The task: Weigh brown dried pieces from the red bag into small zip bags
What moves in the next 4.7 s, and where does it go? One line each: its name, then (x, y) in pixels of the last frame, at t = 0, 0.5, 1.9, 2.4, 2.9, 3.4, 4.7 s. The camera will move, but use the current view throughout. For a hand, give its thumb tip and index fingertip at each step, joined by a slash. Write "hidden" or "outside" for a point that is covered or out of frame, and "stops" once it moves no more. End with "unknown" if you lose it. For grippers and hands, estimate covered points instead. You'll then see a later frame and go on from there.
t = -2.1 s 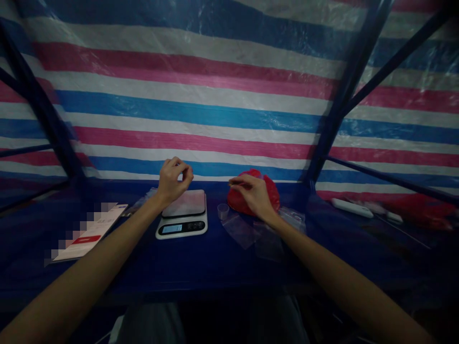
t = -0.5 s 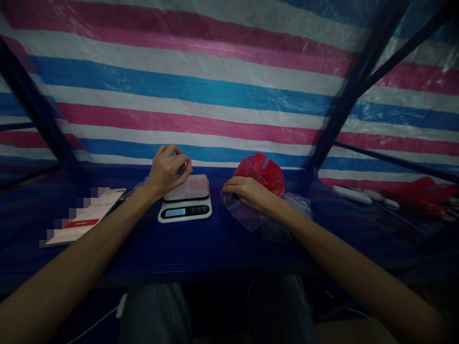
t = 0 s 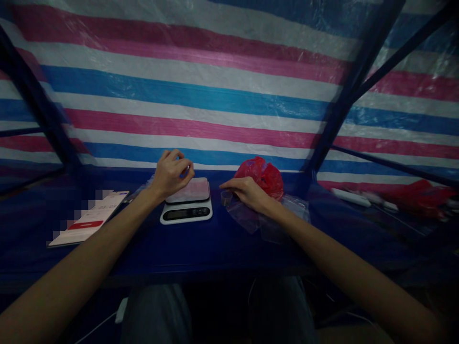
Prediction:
left hand: (191, 167)/(190, 172) (190, 166)/(189, 170) (193, 166)/(189, 172) (193, 166)/(191, 172) (192, 165)/(189, 172) (193, 177)/(199, 166) (191, 179)/(200, 177)
right hand: (230, 189)/(219, 188) (224, 188)/(216, 186) (231, 190)/(222, 190) (265, 182)/(259, 186) (259, 181)/(253, 183) (260, 174)/(255, 177) (230, 192)/(221, 197)

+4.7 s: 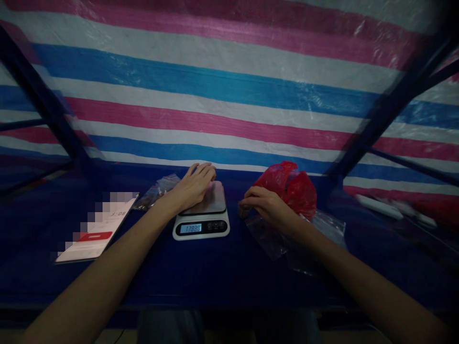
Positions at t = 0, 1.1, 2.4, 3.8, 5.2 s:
left hand: (206, 184)/(215, 182) (204, 176)/(214, 170) (206, 176)/(214, 176) (206, 176)/(214, 179) (204, 175)/(209, 180)
right hand: (250, 204)/(239, 209) (248, 190)/(250, 201) (280, 192)/(266, 189) (239, 203)/(233, 203) (261, 209)/(257, 212)

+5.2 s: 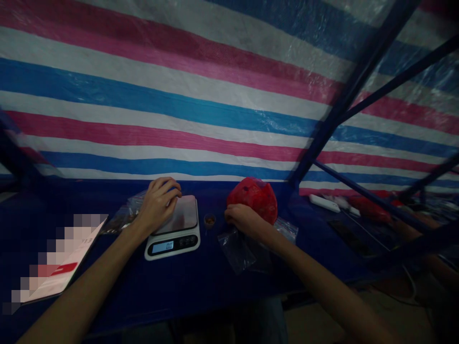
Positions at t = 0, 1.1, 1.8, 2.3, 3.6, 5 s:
right hand: (230, 220)/(227, 222) (202, 223)/(200, 218) (222, 207)/(215, 207) (258, 208)/(254, 209) (257, 213)/(253, 215) (251, 200)/(242, 201)

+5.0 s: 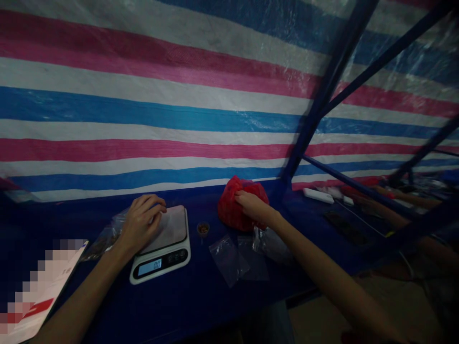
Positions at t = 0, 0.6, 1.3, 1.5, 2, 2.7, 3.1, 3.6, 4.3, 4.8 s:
pinch of brown dried pieces: hidden (245, 196) (203, 223) hidden hidden hidden hidden hidden hidden hidden
pinch of brown dried pieces: hidden hidden hidden hidden hidden hidden (243, 201) (202, 223) hidden hidden
right hand: (242, 204)/(234, 205) (247, 186)/(241, 186) (206, 219)/(202, 223) (208, 224)/(203, 228) (204, 222)/(199, 225) (237, 201)/(231, 203) (241, 194)/(239, 196) (205, 216)/(202, 221) (205, 220)/(198, 223) (216, 224)/(198, 228)

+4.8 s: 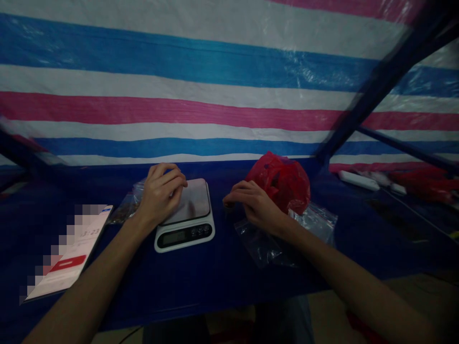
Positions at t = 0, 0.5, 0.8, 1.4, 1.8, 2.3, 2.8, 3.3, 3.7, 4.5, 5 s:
small clear plastic cup: (229, 205) (229, 205) (229, 205) (229, 205) (234, 200) (189, 194) (190, 200) stops
left hand: (180, 182)/(186, 188) (180, 181)/(186, 187) (178, 180)/(184, 185) (177, 180)/(184, 185) (175, 179)/(182, 184) (156, 171)/(163, 177) (163, 173)/(170, 179) (163, 174)/(174, 178) (163, 175)/(176, 171) (160, 174)/(168, 154) (159, 174)/(168, 155)
right hand: (244, 201)/(224, 204) (245, 198)/(228, 200) (225, 232)/(209, 238) (225, 225)/(209, 230) (231, 210)/(224, 178) (187, 207)/(177, 171) (233, 191)/(225, 181) (239, 223)/(239, 215) (256, 197)/(256, 196) (267, 182)/(259, 183) (275, 169)/(269, 165)

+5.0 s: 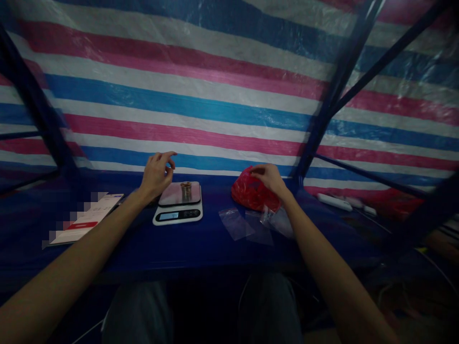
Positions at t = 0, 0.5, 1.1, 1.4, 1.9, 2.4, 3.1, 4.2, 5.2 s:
small clear zip bag: (235, 224) (235, 224) (235, 224) (235, 224) (235, 224) (235, 224) (235, 224) (212, 193) hidden
pinch of brown dried pieces: (252, 176) (188, 180) hidden hidden hidden hidden hidden hidden hidden
left hand: (168, 169)/(178, 156) (165, 169)/(175, 155) (164, 168)/(174, 161) (165, 168)/(174, 163) (168, 170)/(173, 174) (175, 170)/(179, 176) (177, 170)/(182, 177) (206, 189)/(221, 172) (194, 182)/(200, 174)
right hand: (252, 175)/(248, 173) (193, 180)/(188, 178) (187, 184)/(183, 182) (189, 183)/(184, 183) (209, 179)/(203, 181) (225, 219)/(225, 212) (248, 182)/(248, 187) (216, 196)/(211, 200) (196, 192)/(185, 191)

